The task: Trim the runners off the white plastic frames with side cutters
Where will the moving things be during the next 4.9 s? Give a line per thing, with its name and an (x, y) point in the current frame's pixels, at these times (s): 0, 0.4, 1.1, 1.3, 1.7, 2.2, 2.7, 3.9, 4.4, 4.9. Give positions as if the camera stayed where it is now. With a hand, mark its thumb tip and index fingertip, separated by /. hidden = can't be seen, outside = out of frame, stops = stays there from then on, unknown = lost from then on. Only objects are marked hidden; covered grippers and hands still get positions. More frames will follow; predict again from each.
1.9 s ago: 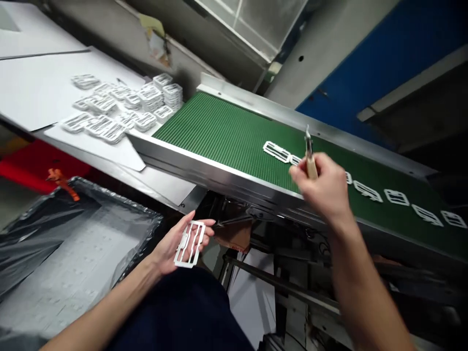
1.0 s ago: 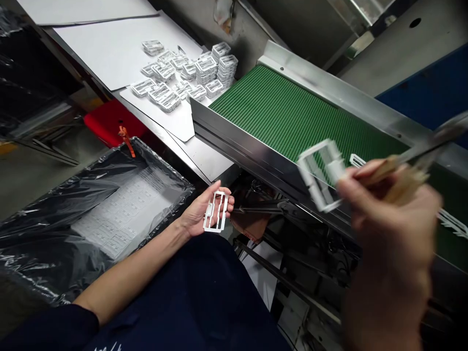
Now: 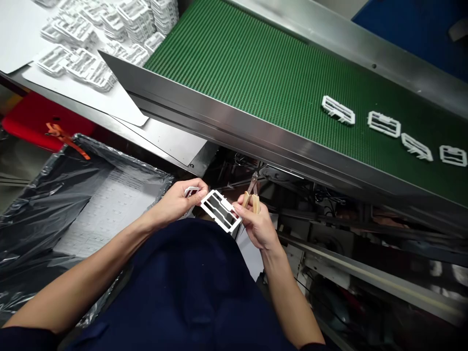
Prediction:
side cutters with tan handles: (252, 194) (249, 193) (239, 197) (243, 194) (237, 197) (228, 219) (237, 233) (225, 230) (252, 208) (250, 203)
white plastic frame: (192, 195) (187, 205) (185, 204) (184, 201) (186, 199) (192, 210) (202, 214) (207, 206) (197, 221) (197, 217)
white plastic frame: (221, 211) (220, 211) (215, 212) (215, 210) (213, 211) (203, 239) (206, 245) (211, 235) (221, 225) (220, 220)
left hand: (212, 192)/(206, 199) (210, 195)/(204, 199) (208, 191)/(201, 198) (207, 190)/(200, 196) (208, 191)/(204, 198) (210, 212)/(207, 220) (218, 221)/(210, 229) (222, 210)/(216, 215) (223, 202)/(225, 209) (222, 200)/(218, 205)
right hand: (236, 205)/(240, 203) (238, 199)/(239, 204) (222, 214)/(230, 205) (228, 210)/(231, 204) (224, 210)/(227, 207) (220, 228)/(221, 224) (244, 236)/(240, 228) (213, 238)/(224, 233) (233, 218)/(239, 216) (233, 209)/(236, 210)

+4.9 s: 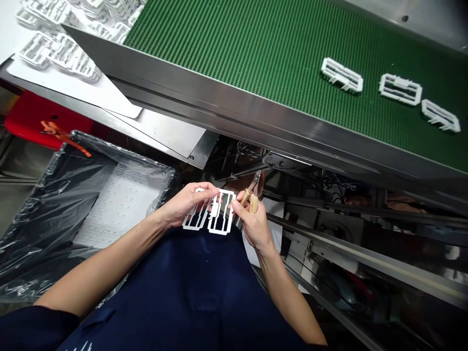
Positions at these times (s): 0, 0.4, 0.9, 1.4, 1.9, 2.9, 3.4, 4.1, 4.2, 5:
side cutters with tan handles: (252, 194) (252, 193) (251, 193) (247, 195) (242, 196) (235, 195) (237, 189) (255, 199) (256, 200) (253, 191)
white plastic frame: (196, 211) (196, 207) (194, 203) (192, 203) (191, 214) (187, 208) (192, 206) (194, 187) (191, 199) (207, 191)
white plastic frame: (222, 213) (222, 207) (219, 200) (219, 201) (199, 203) (197, 202) (205, 195) (242, 189) (243, 187) (233, 190)
left hand: (222, 192)/(218, 197) (221, 187)/(216, 194) (216, 182)/(212, 188) (217, 184)/(217, 187) (203, 179)/(220, 187) (201, 178)/(217, 194) (208, 172)/(217, 175) (212, 186)/(209, 172) (213, 181)/(213, 175) (209, 158)/(225, 168)
right hand: (234, 201)/(237, 202) (234, 199)/(238, 197) (234, 199)/(237, 197) (229, 202)/(234, 200) (230, 203)/(232, 194) (240, 198)/(240, 199) (221, 195)/(229, 198) (253, 187)/(240, 191) (254, 187)/(240, 191) (241, 193)/(239, 193)

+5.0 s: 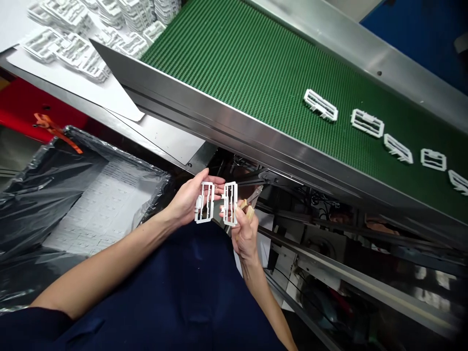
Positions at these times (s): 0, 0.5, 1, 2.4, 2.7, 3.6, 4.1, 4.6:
side cutters with tan handles: (249, 206) (246, 208) (246, 211) (271, 229) (301, 220) (259, 204) stops
white plastic frame: (205, 203) (205, 205) (205, 208) hidden (343, 93) (186, 223) (185, 221) (185, 209)
white plastic frame: (230, 204) (232, 204) (235, 204) hidden (347, 92) (189, 221) (187, 219) (187, 206)
white plastic frame: (321, 105) (321, 105) (321, 105) (347, 82) (414, 105) (225, 202) stops
left hand: (209, 171)/(224, 181) (209, 173)/(223, 182) (211, 175)/(224, 185) (327, 90)/(334, 85) (373, 98)/(366, 106) (220, 201)/(216, 208) (219, 198)/(217, 206) (216, 184)/(219, 188)
right hand: (238, 208)/(235, 206) (241, 204)/(231, 204) (246, 205)/(233, 206) (263, 224)/(260, 222) (283, 215)/(281, 213) (239, 209)/(241, 206) stops

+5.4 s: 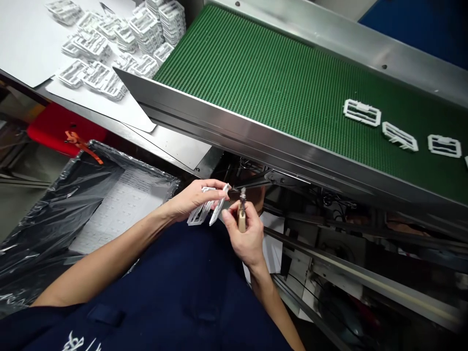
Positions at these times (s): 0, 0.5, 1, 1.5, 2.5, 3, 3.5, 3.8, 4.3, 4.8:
side cutters with tan handles: (242, 212) (244, 200) (242, 195) (240, 198) (226, 230) (233, 231) (234, 231) (237, 227) (229, 217) (239, 202)
white plastic frame: (200, 209) (195, 210) (196, 207) (185, 189) (194, 213) (198, 218) (202, 219) (201, 216) (201, 199) (191, 219)
white plastic frame: (201, 207) (198, 208) (199, 205) (187, 188) (194, 213) (198, 218) (202, 219) (201, 216) (201, 199) (193, 217)
white plastic frame: (219, 206) (212, 198) (215, 199) (214, 204) (203, 241) (202, 246) (205, 246) (205, 243) (213, 230) (211, 216)
left hand: (226, 194)/(230, 189) (208, 183)/(225, 183) (211, 182)/(224, 183) (215, 182)/(213, 186) (206, 221)/(204, 226) (204, 224)/(201, 229) (209, 226)/(205, 230) (210, 222)/(205, 227) (211, 209)/(218, 198) (208, 195)/(219, 197)
right hand: (227, 214)/(232, 211) (226, 207)/(230, 208) (225, 203)/(230, 202) (222, 208)/(228, 208) (219, 238)/(220, 230) (242, 234)/(235, 225) (252, 233)/(247, 231) (247, 230)/(250, 233) (205, 230)/(218, 221) (223, 209)/(227, 211)

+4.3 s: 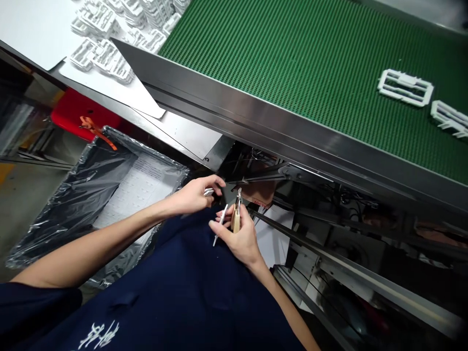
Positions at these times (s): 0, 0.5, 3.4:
side cutters with tan handles: (237, 212) (249, 197) (123, 147)
white plastic frame: (208, 192) (198, 212) hidden
white plastic frame: (208, 192) (200, 210) hidden
white plastic frame: (220, 225) (218, 210) hidden
left hand: (219, 202)/(226, 192) (216, 188)/(228, 190) (143, 222)/(142, 227)
right hand: (212, 225)/(225, 215) (232, 204)/(235, 206) (128, 184)/(131, 177)

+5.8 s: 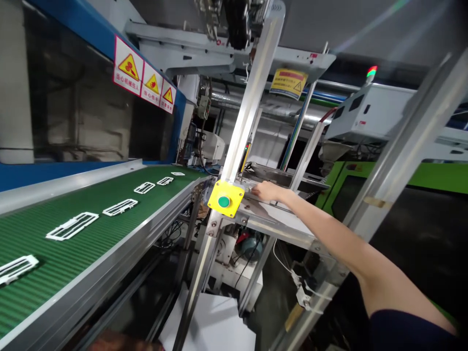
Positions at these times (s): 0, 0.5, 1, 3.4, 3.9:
right hand: (254, 192)/(256, 196) (250, 191)/(256, 195) (261, 180)/(256, 181) (251, 186)/(242, 182) (225, 230)/(215, 209)

